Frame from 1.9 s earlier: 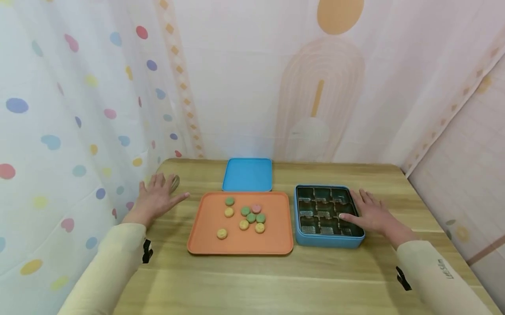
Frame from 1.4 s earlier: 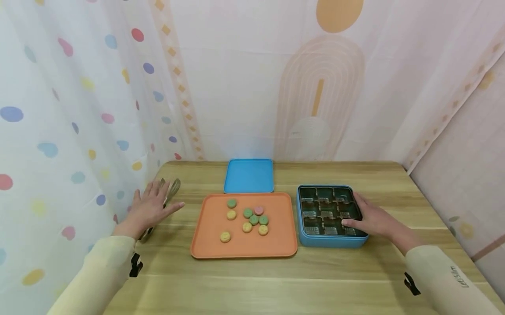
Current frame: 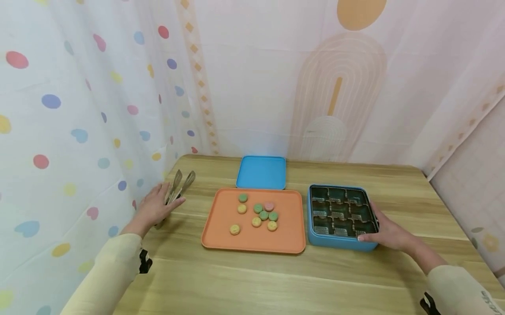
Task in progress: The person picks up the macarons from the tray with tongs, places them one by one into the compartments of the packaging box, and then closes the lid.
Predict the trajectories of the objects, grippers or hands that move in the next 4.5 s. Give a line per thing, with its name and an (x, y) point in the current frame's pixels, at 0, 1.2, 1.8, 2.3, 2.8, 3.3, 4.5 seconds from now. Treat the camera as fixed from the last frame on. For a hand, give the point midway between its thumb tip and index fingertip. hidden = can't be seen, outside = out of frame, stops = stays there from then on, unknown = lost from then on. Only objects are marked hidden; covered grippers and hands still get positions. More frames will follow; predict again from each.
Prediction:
metal tongs: (173, 197) (173, 197) (173, 194) (176, 193) (178, 190) (185, 181) (212, 181)
left hand: (167, 189) (158, 195) (161, 202) (162, 203) (162, 202) (167, 193) (189, 193)

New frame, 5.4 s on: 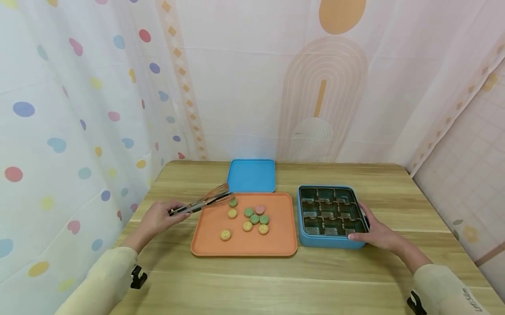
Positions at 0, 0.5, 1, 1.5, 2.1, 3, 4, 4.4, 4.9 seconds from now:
metal tongs: (199, 203) (196, 218) (193, 230) (194, 238) (194, 235) (211, 219) (283, 214) (286, 216) (282, 211)
yellow macaron: (226, 234) (226, 234) (226, 234) (226, 234) (225, 232) (239, 215) (311, 219) (312, 231) (312, 231)
left hand: (179, 212) (173, 224) (169, 235) (170, 242) (170, 239) (187, 226) (256, 218) (259, 220) (255, 218)

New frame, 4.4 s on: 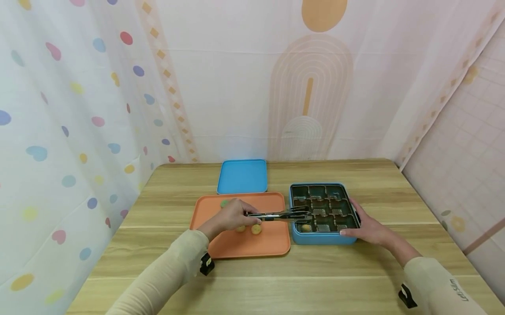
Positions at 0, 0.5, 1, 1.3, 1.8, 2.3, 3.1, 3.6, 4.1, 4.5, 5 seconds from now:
metal tongs: (278, 215) (274, 211) (262, 205) (253, 202) (235, 201) (215, 204) (204, 224) (206, 230) stops
left hand: (251, 220) (247, 218) (236, 213) (228, 210) (212, 208) (192, 212) (180, 231) (182, 236) stops

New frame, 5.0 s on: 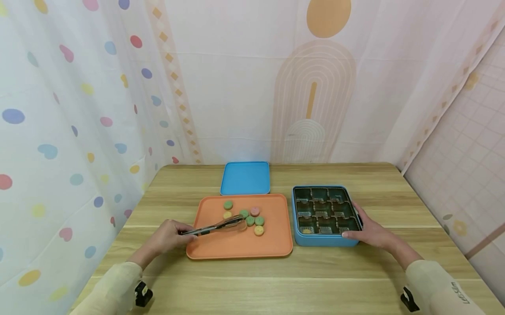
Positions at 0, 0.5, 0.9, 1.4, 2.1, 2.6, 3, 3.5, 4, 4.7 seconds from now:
metal tongs: (212, 227) (217, 222) (229, 214) (261, 209) (296, 217) (298, 219) (297, 217) (286, 211) (267, 207) (238, 216)
yellow macaron: (241, 225) (245, 219) (258, 210) (289, 208) (325, 220) (325, 230) stops
left hand: (186, 235) (191, 230) (205, 224) (234, 216) (269, 221) (270, 223) (269, 222) (260, 218) (241, 215) (214, 224)

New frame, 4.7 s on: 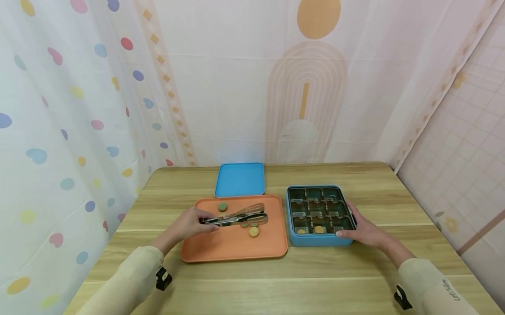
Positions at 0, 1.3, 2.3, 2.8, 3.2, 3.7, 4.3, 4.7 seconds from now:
metal tongs: (233, 218) (222, 234) (223, 233) (227, 226) (242, 214) (270, 206) (298, 207) (313, 213)
yellow macaron: (253, 231) (253, 231) (253, 230) (255, 223) (270, 212) (298, 205) (326, 207) (339, 214)
left hand: (208, 226) (196, 241) (198, 240) (202, 233) (216, 223) (242, 215) (266, 216) (284, 217)

